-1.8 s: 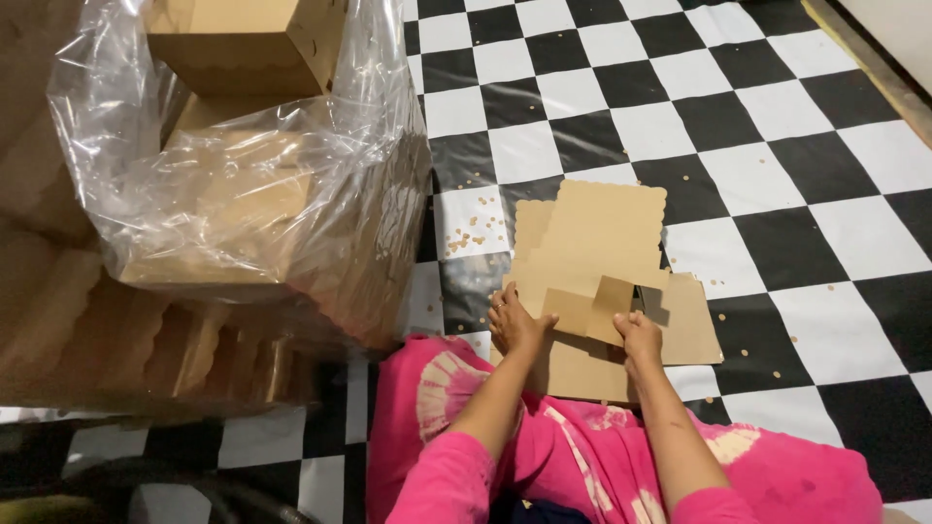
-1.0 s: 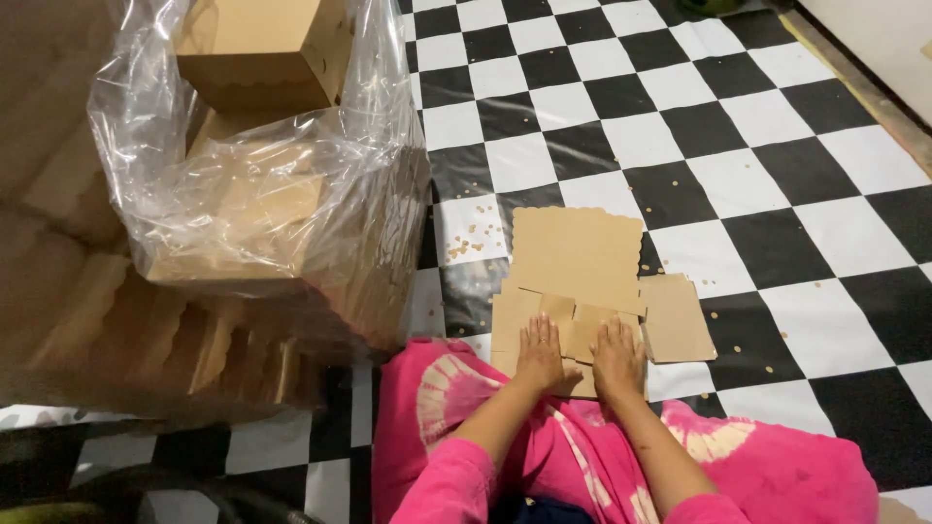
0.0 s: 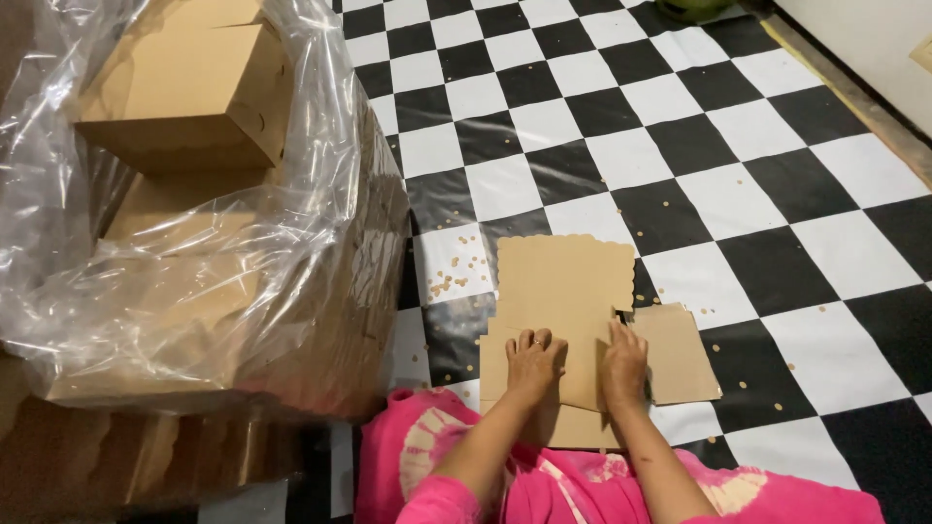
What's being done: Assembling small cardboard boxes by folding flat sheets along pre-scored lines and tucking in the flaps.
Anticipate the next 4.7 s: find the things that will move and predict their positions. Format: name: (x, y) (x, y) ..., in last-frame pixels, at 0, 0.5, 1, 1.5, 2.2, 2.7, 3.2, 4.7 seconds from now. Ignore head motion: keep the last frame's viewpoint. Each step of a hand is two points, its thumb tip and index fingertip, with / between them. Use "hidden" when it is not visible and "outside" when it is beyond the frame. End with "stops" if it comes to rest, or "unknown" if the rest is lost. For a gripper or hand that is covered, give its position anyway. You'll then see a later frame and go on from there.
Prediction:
brown die-cut cardboard box blank: (568, 320) (566, 322) (566, 328) (562, 333) (562, 332) (560, 331) (565, 336) (572, 355)
left hand: (563, 371)/(565, 348) (562, 373)/(561, 345) (530, 337)/(495, 319) (557, 349)/(534, 328) (541, 322)/(513, 295) (525, 307)/(517, 294) (534, 302)/(530, 288) (538, 287)/(541, 285)
right hand: (615, 344)/(614, 323) (605, 329)/(624, 317) (599, 330)/(609, 326) (592, 342)/(601, 332) (603, 310)/(616, 305) (586, 306)/(587, 289) (595, 308)/(583, 295) (593, 285)/(590, 282)

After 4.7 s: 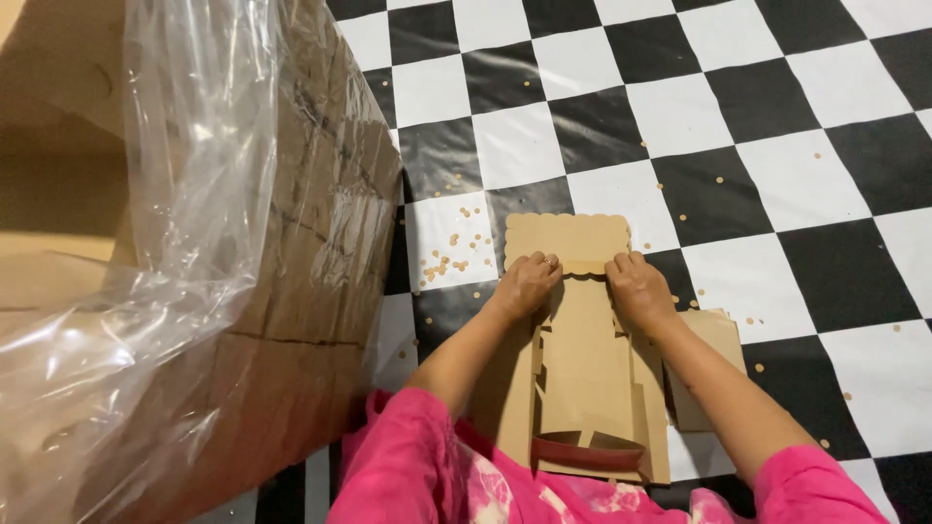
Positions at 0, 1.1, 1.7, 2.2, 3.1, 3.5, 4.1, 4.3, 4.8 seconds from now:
brown die-cut cardboard box blank: (585, 361) (586, 367) (577, 372) (575, 376) (577, 417) (572, 410) (564, 362) (566, 363) (555, 374)
left hand: (551, 274)/(555, 273) (533, 264)/(539, 261) (532, 274)/(526, 277) (532, 341)/(524, 327) (535, 364)/(535, 366) (530, 370)/(536, 352) (496, 344)/(491, 347) (520, 363)/(512, 367) (623, 402)/(626, 393)
right hand: (620, 280)/(617, 277) (628, 284)/(628, 266) (621, 338)/(619, 327) (608, 350)/(615, 342) (609, 385)/(588, 368) (613, 379)/(589, 362) (646, 400)/(646, 381) (602, 474)/(614, 441) (667, 418)/(665, 407)

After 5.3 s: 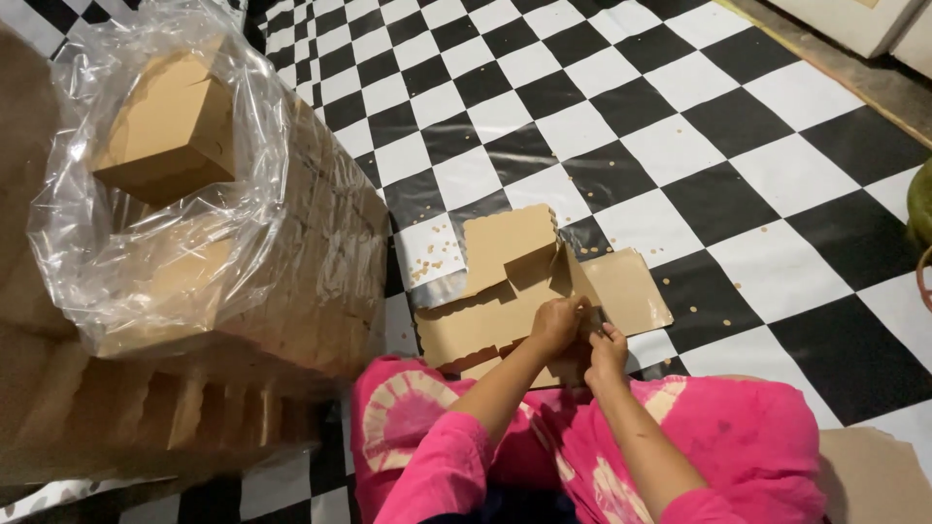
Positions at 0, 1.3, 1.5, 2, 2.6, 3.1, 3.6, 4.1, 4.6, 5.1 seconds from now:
left hand: (582, 312)/(585, 308) (584, 319)/(582, 320) (584, 319)/(583, 319) (566, 330)/(569, 331) (516, 344)/(507, 307) (520, 334)/(519, 328) (547, 335)/(541, 327) (530, 338)/(535, 321) (528, 332)/(530, 309) (536, 332)/(534, 311)
right hand: (588, 331)/(603, 321) (588, 325)/(606, 321) (584, 323)/(602, 321) (578, 336)/(576, 323) (589, 315)/(598, 316) (598, 325)/(602, 323) (563, 334)/(584, 316) (543, 340)/(556, 329) stops

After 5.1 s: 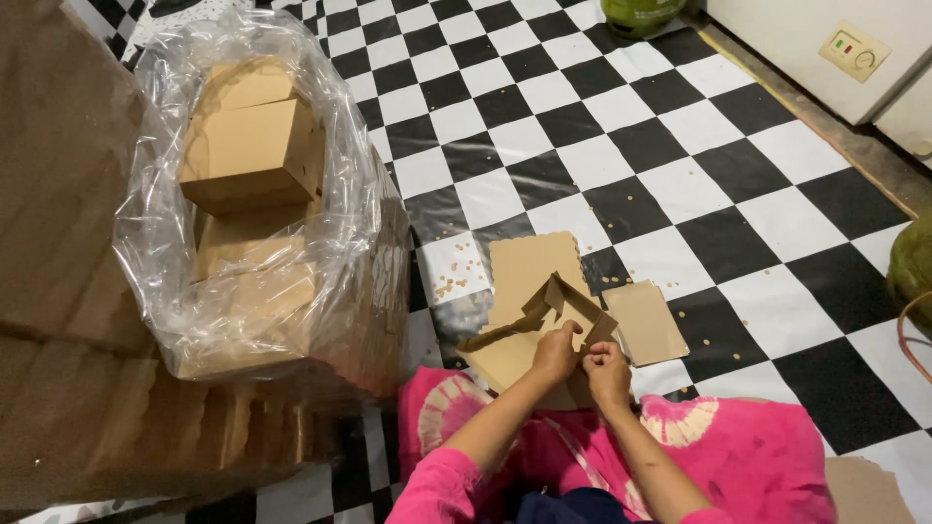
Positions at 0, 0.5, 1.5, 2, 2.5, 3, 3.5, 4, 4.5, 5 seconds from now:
brown die-cut cardboard box blank: (536, 332) (537, 329) (546, 341) (545, 343) (548, 349) (556, 346) (531, 346) stops
left hand: (579, 352)/(577, 332) (580, 356)/(580, 327) (569, 377)/(581, 366) (569, 382)/(591, 361) (580, 392)/(600, 370) (552, 386)/(564, 367) (588, 384)/(575, 387) (573, 396)/(571, 401) (565, 387)/(566, 351) (565, 393)/(569, 355)
right hand: (586, 358)/(592, 352) (588, 360)/(593, 349) (600, 384)/(599, 373) (600, 370)/(600, 369) (611, 380)/(612, 382) (613, 343)/(620, 327) (582, 400)/(577, 381) (582, 378)/(584, 382) (578, 393)/(586, 377) (576, 397)/(586, 384)

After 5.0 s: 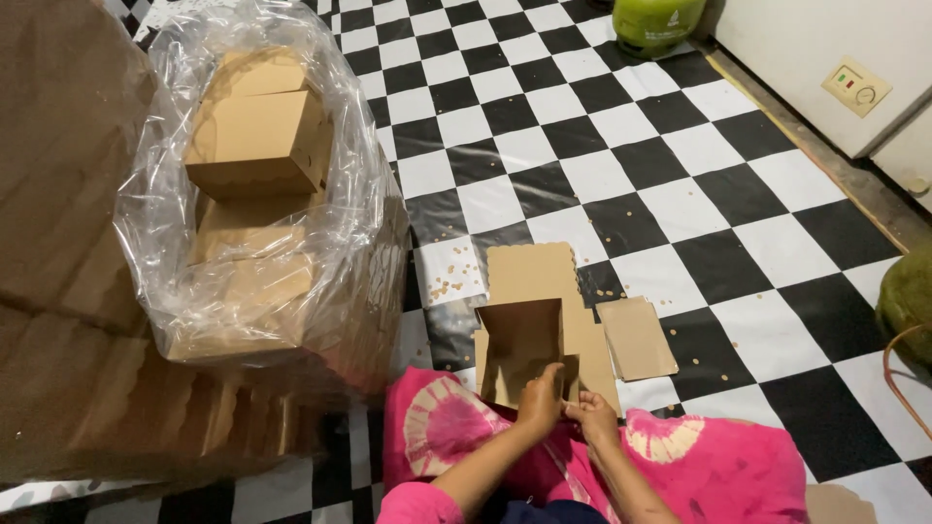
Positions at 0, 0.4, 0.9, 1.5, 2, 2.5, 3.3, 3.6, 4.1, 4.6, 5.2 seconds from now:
brown die-cut cardboard box blank: (524, 355) (526, 357) (527, 355) (527, 357) (519, 356) (517, 356) (518, 356) (514, 353) (522, 356) (522, 353) (573, 320)
left hand: (555, 403)/(561, 366) (549, 402)/(558, 368) (558, 408)/(564, 372) (552, 399)/(558, 376) (557, 402)/(548, 375) (559, 400)/(555, 382) (553, 399)/(555, 381) (557, 397)/(556, 376) (555, 403)/(560, 389) (554, 395)/(551, 369) (552, 380)/(561, 364)
right hand: (565, 409)/(576, 396) (565, 410)/(574, 396) (565, 411)/(573, 395) (563, 410)/(572, 390) (558, 404)/(573, 387) (563, 407)/(576, 388) (559, 405)/(570, 391) (558, 399)/(570, 386) (572, 403)/(576, 384) (569, 402)/(573, 376) (575, 387)/(569, 380)

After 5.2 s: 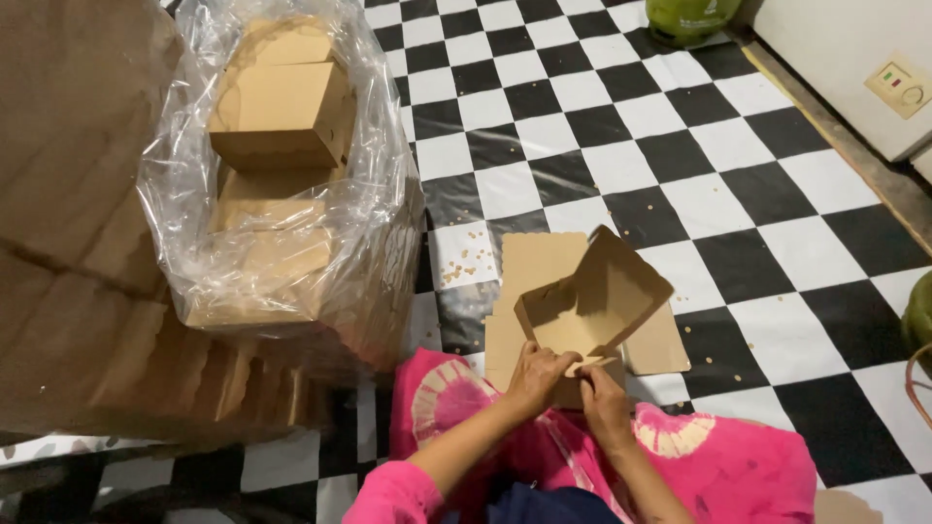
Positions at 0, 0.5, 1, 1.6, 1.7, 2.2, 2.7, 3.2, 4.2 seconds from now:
brown die-cut cardboard box blank: (590, 313) (582, 340) (550, 343) (544, 352) (551, 351) (546, 345) (537, 357) stops
left hand: (565, 372)/(575, 357) (559, 385)/(557, 386) (579, 382)/(571, 377) (569, 384)/(572, 379) (569, 384)/(573, 376) (582, 364)/(572, 367) (569, 384)/(565, 383) stops
right hand: (587, 381)/(582, 373) (576, 381)/(599, 376) (580, 389)/(585, 375) (574, 387)/(592, 380) (573, 383)/(589, 379) (578, 397)/(586, 380) (578, 391)/(592, 386) stops

